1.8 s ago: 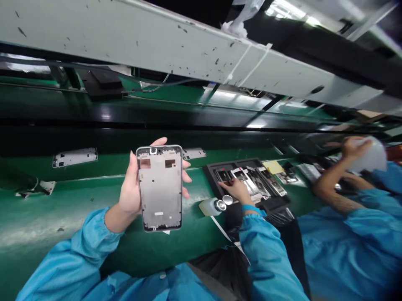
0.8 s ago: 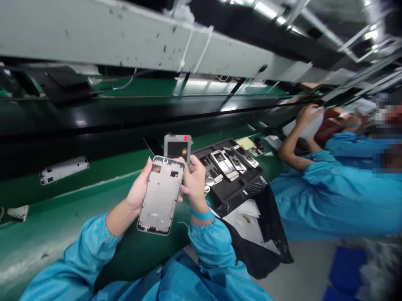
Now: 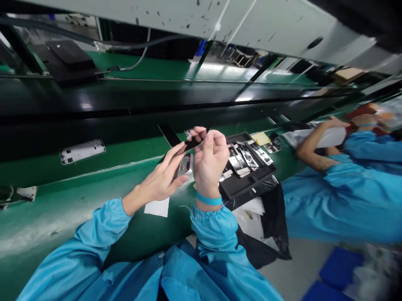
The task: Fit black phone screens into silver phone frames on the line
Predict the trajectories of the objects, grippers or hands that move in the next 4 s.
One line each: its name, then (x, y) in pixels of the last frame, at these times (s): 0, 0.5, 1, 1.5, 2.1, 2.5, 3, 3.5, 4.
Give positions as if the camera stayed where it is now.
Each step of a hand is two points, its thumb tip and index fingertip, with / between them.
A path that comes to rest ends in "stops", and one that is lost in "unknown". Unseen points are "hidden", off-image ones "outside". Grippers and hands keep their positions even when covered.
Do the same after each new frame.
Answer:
silver phone frame: (181, 168) (124, 142) (146, 175) (156, 185) (138, 152) (139, 154) (155, 167) (155, 169) (169, 192)
black phone screen: (190, 143) (112, 100) (169, 127) (183, 133) (172, 165) (168, 170) (161, 160) (155, 168) (168, 193)
clear film with red tab: (170, 160) (158, 176) hidden hidden hidden hidden hidden hidden hidden
left hand: (188, 180)/(194, 151) (101, 120)/(127, 115) (120, 128)/(170, 132) (132, 140)/(176, 135) (102, 123)/(127, 110) (111, 129)/(130, 113) (151, 158)/(155, 132) (136, 135)/(162, 133) (159, 153)/(184, 153)
right hand: (210, 133)/(204, 137) (154, 172)/(161, 178) unknown

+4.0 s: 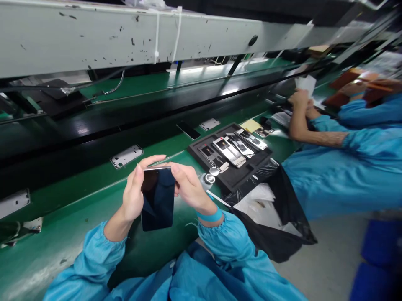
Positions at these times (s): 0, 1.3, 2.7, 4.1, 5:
silver phone frame: (157, 197) (140, 170) (190, 126) stops
black phone screen: (157, 198) (140, 170) (190, 126) stops
silver phone frame: (209, 124) (209, 124) (209, 124) (153, 139) (159, 177)
black phone screen: hidden (230, 147) (230, 147) (258, 148) (139, 166)
left hand: (139, 164)/(165, 159) (112, 145)/(123, 142) (208, 106)/(203, 103) (150, 111)/(165, 109) (150, 188)/(152, 162)
right hand: (171, 165)/(158, 180) (152, 209)/(147, 216) (231, 152)/(237, 149) (278, 151)/(270, 158) (147, 166)/(141, 156)

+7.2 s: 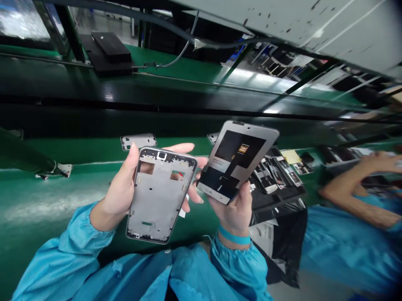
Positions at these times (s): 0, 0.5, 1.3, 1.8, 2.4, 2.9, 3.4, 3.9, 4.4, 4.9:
silver phone frame: (160, 195) (156, 188) (153, 159) (162, 168) (159, 158) (161, 183) (170, 197) (134, 159) (143, 159) (144, 154)
black phone screen: (236, 161) (223, 197) (177, 174) (172, 158) (162, 157) (161, 183) (169, 198) (134, 159) (143, 159) (144, 154)
left hand: (139, 132)/(194, 147) (124, 128)/(175, 128) (138, 134)/(147, 122) (160, 152)/(157, 137) (161, 162)/(158, 133) (158, 144)/(181, 152) (183, 168)/(191, 167) (108, 107)/(138, 117) (131, 121)/(137, 122) (122, 119)/(145, 123)
right hand: (247, 181)/(212, 166) (209, 244)/(197, 190) (180, 211)/(183, 172) (170, 199)/(176, 159) (158, 189)/(166, 156) (198, 166)/(171, 145) (208, 169)/(190, 188) (171, 190)/(158, 205) (162, 190)/(164, 204) (160, 195)/(150, 199)

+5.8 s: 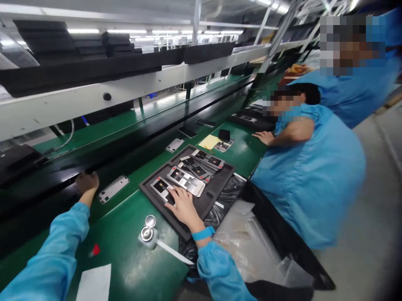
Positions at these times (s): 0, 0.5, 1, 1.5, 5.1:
silver phone frame: (74, 219) (100, 196) stops
black phone screen: (74, 219) (100, 196) stops
silver phone frame: (175, 145) (175, 145) (152, 150) (95, 226) (74, 299)
black phone screen: (163, 191) (163, 191) (163, 191) (171, 194) outside
right hand: (166, 204)/(167, 190) (170, 209)/(168, 194) (170, 206)/(166, 192) (172, 191)/(181, 200) outside/(33, 284)

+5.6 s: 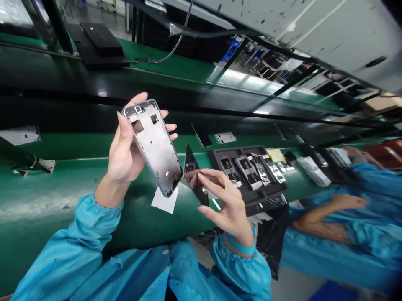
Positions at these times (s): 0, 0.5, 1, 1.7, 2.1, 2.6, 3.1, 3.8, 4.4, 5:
silver phone frame: (154, 147) (171, 157) (167, 156) (189, 189) (160, 162) (154, 152) (162, 160) (185, 186) (187, 195) (189, 197)
black phone screen: (195, 176) (192, 157) (173, 149) (188, 191) (160, 162) (154, 152) (162, 160) (186, 189) (189, 200) (190, 203)
white wiping cloth: (165, 199) (165, 199) (165, 199) (165, 199) (165, 199) (165, 199) (165, 199) hidden hidden (246, 206)
left hand: (120, 102)/(146, 97) (167, 140)/(165, 118) (167, 143)/(165, 122) (170, 150)/(196, 156) (119, 108)/(158, 115) (113, 108)/(140, 107) (111, 126)/(148, 116) (168, 161)/(192, 139) (190, 189)/(210, 168) (206, 197)/(224, 184)
right hand: (195, 206)/(197, 175) (184, 192)/(192, 149) (165, 188)/(172, 149) (225, 156)/(193, 184) (188, 191)/(175, 204) (166, 185)/(166, 200) (188, 178)/(168, 168) (191, 171)/(190, 183) (169, 194)/(168, 195) (215, 194)/(215, 186)

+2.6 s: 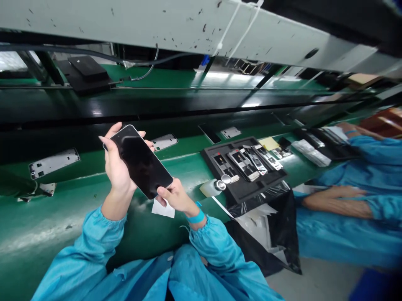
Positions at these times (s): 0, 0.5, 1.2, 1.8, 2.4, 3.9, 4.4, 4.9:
silver phone frame: (139, 162) (144, 168) (163, 188) (161, 194) (168, 197) (178, 135) hidden hidden
black phone screen: (139, 162) (144, 168) (164, 190) (163, 199) (169, 202) (178, 135) hidden hidden
silver phone frame: (231, 132) (231, 132) (231, 132) (231, 132) (231, 132) (231, 132) (231, 132) (279, 111)
white wiping cloth: (163, 207) (163, 207) hidden hidden (210, 196) (188, 194) hidden hidden
left hand: (95, 132)/(121, 126) (94, 146)/(127, 133) (143, 168)/(166, 146) (165, 189)/(176, 168) (185, 195)/(195, 180) (206, 103)/(203, 100) (298, 110)/(297, 108) (279, 116)/(274, 105)
right hand: (155, 190)/(161, 206) (172, 181)/(158, 175) (170, 173)/(167, 184) (167, 200)/(167, 202) (187, 190)/(184, 183) (259, 159)/(262, 157) (238, 169)/(251, 158) (250, 169)/(258, 166)

